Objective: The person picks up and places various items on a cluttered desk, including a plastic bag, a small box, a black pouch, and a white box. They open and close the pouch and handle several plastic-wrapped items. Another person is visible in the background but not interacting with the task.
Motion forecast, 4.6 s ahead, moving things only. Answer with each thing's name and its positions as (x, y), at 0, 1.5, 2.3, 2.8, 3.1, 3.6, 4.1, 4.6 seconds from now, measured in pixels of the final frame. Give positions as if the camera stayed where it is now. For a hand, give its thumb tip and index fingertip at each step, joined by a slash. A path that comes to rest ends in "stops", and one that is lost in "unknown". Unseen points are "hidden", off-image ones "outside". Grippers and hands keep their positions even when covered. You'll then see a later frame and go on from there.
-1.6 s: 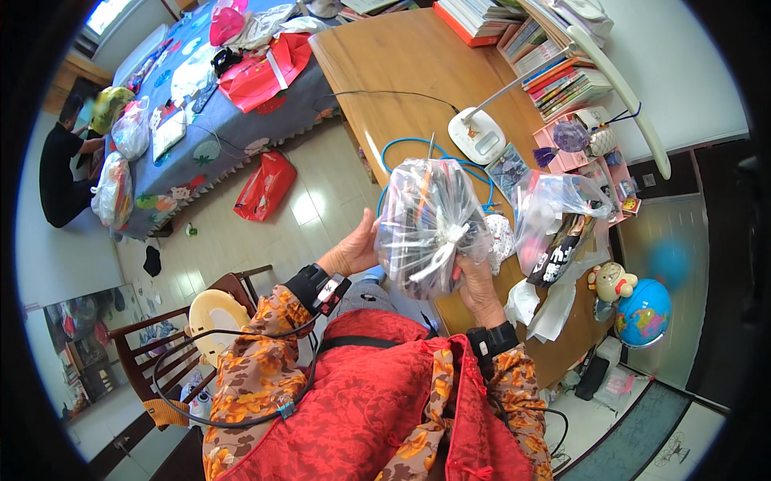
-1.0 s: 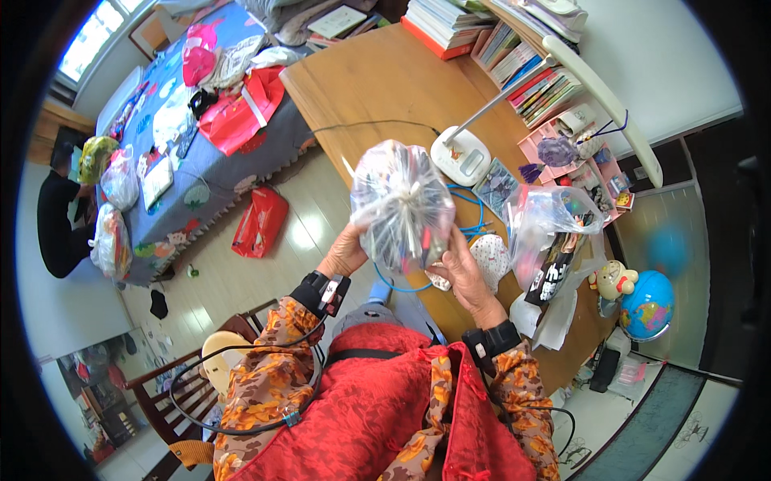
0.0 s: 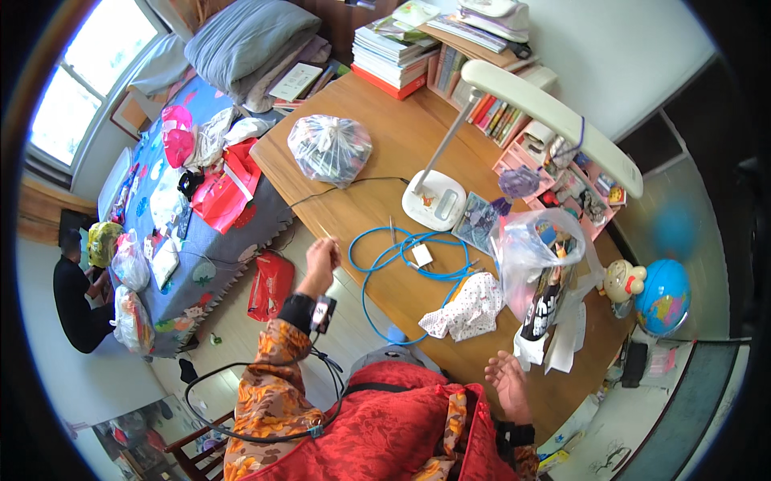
clear air-cushion packaging pouch: (661, 360) (661, 360) (657, 374) (629, 402) (575, 405) (566, 406) stops
long packet of paper strips with pink top: hidden (683, 341) (681, 348) (644, 375) (568, 389) (562, 389) (558, 390) (551, 401)
left hand: (332, 239)/(336, 239) (485, 386)/(479, 381) (480, 394)/(475, 389) (555, 400)/(558, 384) (554, 406)/(548, 385) (526, 394)/(534, 363) (523, 394)/(532, 364) (525, 401)/(536, 372)
right hand: (508, 362)/(502, 354) (634, 382)/(632, 384) (645, 379)/(648, 379) (611, 418)/(620, 396) (546, 421)/(568, 395) (551, 427)/(586, 405) (565, 408)/(583, 385) (577, 396)/(577, 382)

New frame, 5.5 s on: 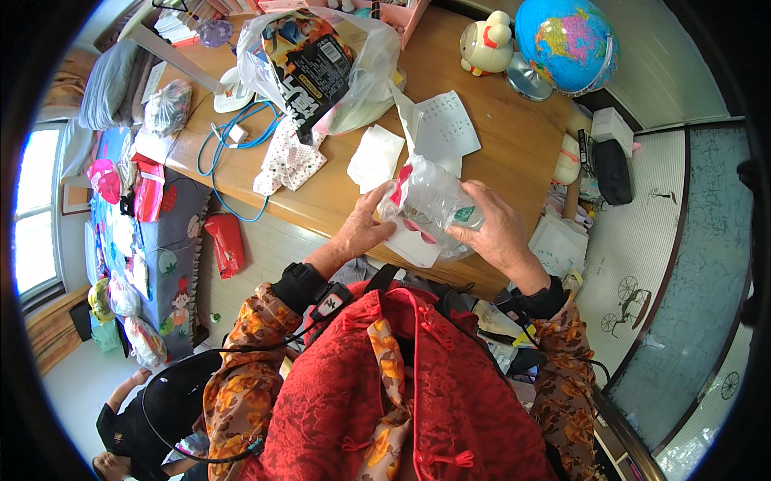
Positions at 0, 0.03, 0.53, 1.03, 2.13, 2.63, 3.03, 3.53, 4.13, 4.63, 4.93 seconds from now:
clear air-cushion packaging pouch: (434, 208) (434, 206) (442, 183) (446, 186) (445, 196) (447, 199) (447, 198) (447, 192) (445, 193) (447, 180) (444, 179)
star-shaped clear glass jar: hidden hidden hidden hidden (426, 219) (432, 217) (439, 217) (458, 214) (464, 220) (463, 206) (461, 204)
long packet of paper strips with pink top: (399, 190) (399, 187) (397, 161) (415, 145) (391, 203) (389, 192) (389, 191) (392, 183) (384, 188) (397, 154) (392, 154)
left hand: (391, 227)/(389, 186) (392, 226)/(388, 184) (401, 211)/(387, 172) (413, 239)/(426, 216) (390, 252)/(406, 239) (391, 248)/(405, 234) (388, 246)/(404, 233) (387, 240)/(403, 226) (383, 242)/(402, 227) (388, 230)/(407, 217) (388, 228)/(407, 216)
right hand: (453, 223)/(467, 187) (453, 221)/(467, 185) (453, 212)/(458, 204) (439, 226)/(439, 193) (445, 228)/(440, 221) (466, 235)/(462, 228) (474, 240)/(474, 230) (486, 239)/(491, 231) (489, 244)/(492, 240) (483, 230)/(489, 224) (480, 229)/(487, 222)

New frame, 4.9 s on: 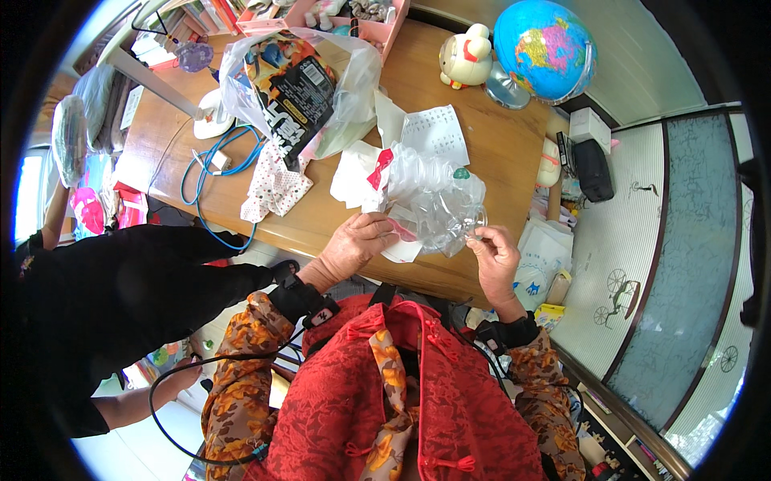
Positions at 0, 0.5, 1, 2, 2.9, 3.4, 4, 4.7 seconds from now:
clear air-cushion packaging pouch: (432, 196) (432, 186) (424, 221) (432, 213) (440, 187) (440, 187) (443, 187) (455, 201)
star-shaped clear glass jar: (449, 219) (475, 244) (528, 233) (508, 236) (408, 269) (374, 236) (325, 232) (331, 217)
long packet of paper strips with pink top: (379, 176) (375, 138) (368, 167) (408, 139) (416, 124) (416, 124) (416, 124) (445, 127)
left hand: (379, 248)/(397, 235) (383, 231)/(401, 218) (371, 241)/(385, 232) (385, 236)/(404, 221) (393, 273)/(412, 238) (352, 235)/(373, 221) (309, 259)/(319, 223) (336, 247)/(334, 196)
right hand: (470, 242)/(476, 234) (513, 242)/(508, 237) (556, 245)/(551, 231) (533, 241)/(533, 234) (445, 246)/(444, 236) (491, 205)/(487, 199) (473, 162)/(481, 144) (492, 213)/(517, 191)

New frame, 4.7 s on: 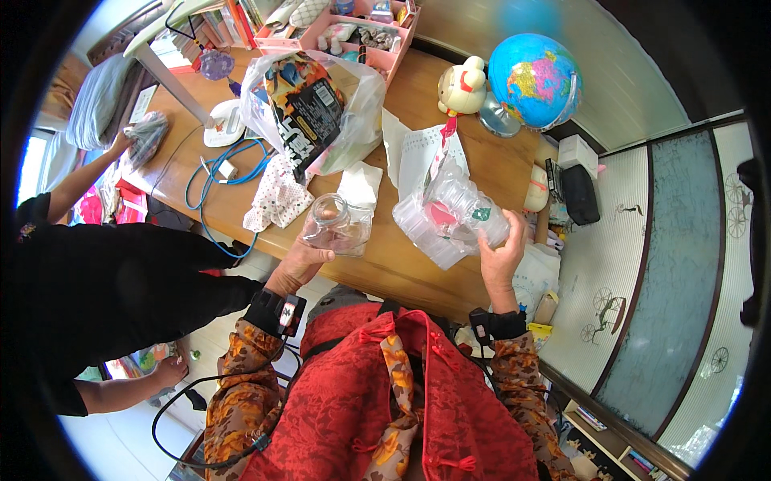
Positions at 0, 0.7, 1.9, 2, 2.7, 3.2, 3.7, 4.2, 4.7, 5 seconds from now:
clear air-cushion packaging pouch: (448, 216) (460, 228) (455, 235) (453, 234) (468, 217) (495, 229) (477, 221) (453, 223) (439, 226) (429, 248)
star-shaped clear glass jar: (335, 226) (293, 204) (232, 200) stops
long packet of paper strips with pink top: (441, 150) (468, 166) (469, 176) (468, 175) (468, 156) (460, 183) (445, 171) (490, 204) (525, 216) (530, 200)
left hand: (336, 257)/(336, 210) (301, 230)/(293, 198) (245, 211)/(224, 205) (242, 213)/(223, 207) (415, 233)/(394, 212) (444, 238)/(439, 206) (442, 232)/(422, 198) (444, 235)/(397, 176) (437, 234)/(393, 179) (432, 240)/(442, 200)
right hand: (481, 232)/(505, 211) (493, 246)/(521, 231) (497, 257)/(523, 241) (497, 256)/(522, 240) (487, 251)/(523, 239) (532, 245)/(548, 238) (485, 250)/(527, 223) (501, 211)/(502, 213) (564, 227)/(560, 214) (579, 209)/(574, 197)

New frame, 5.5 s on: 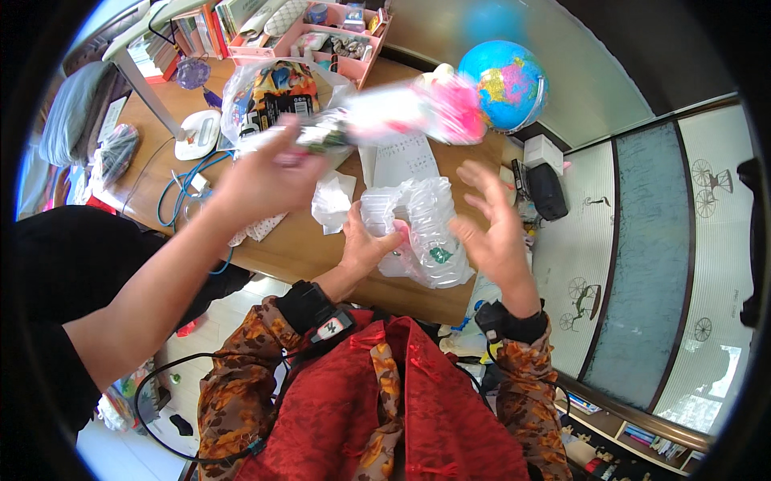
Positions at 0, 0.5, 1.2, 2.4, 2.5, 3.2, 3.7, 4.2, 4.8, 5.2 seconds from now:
clear air-cushion packaging pouch: (418, 231) (456, 232) (481, 237) (467, 199) (464, 199) (453, 206) (448, 218) (446, 232) (453, 240) (451, 231)
round cork stopper: hidden (433, 229) (469, 223) (453, 202) (451, 202) hidden hidden hidden hidden (449, 240)
left hand: (403, 233)/(363, 200) (416, 254)/(393, 206) (423, 255)/(423, 201) (442, 232)/(411, 188) (443, 230)/(407, 190) (437, 227)/(395, 203) (435, 247)/(393, 209) (437, 257)/(398, 215) (435, 259)/(406, 215) (429, 250)/(400, 212)
right hand: (448, 223)/(469, 167) (501, 252)/(515, 212) (537, 274)/(550, 240) (522, 222)/(517, 205) (508, 225)/(504, 207) (444, 245)/(447, 215) (452, 247)/(449, 236) (440, 252)/(441, 236) (431, 246)/(434, 235) (452, 240)/(443, 233)

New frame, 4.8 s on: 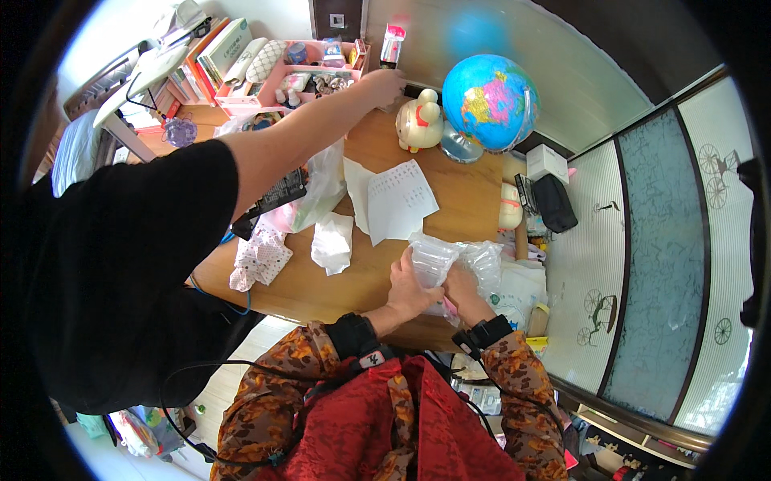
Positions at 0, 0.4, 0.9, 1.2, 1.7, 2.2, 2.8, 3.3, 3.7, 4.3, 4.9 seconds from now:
clear air-cushion packaging pouch: (455, 269) (454, 260) (440, 263) (437, 262) (433, 259) (427, 255) (424, 228) (423, 235) (421, 234) (411, 253) (419, 260)
round cork stopper: hidden (449, 273) (458, 262) (453, 259) (422, 266) (412, 278) (411, 255) (444, 221) (441, 228) (420, 234) (448, 171)
left hand: (439, 291)/(406, 248) (432, 282)/(402, 246) (421, 279)/(390, 246) (423, 277)/(392, 245) (420, 277)/(392, 249) (414, 276)/(385, 246) (401, 266)/(370, 237) (388, 276)/(370, 233) (383, 277)/(365, 230) (389, 273)/(362, 245) (394, 281)/(366, 254)
right hand: (435, 277)/(438, 265) (452, 273)/(443, 266) (466, 263)/(453, 250) (463, 261)/(449, 246) (429, 275)/(429, 255) (416, 288)/(422, 284) (429, 261)/(410, 241) (459, 227)/(441, 205) (454, 236)/(450, 212) (430, 236)/(427, 214) (455, 173)/(454, 164)

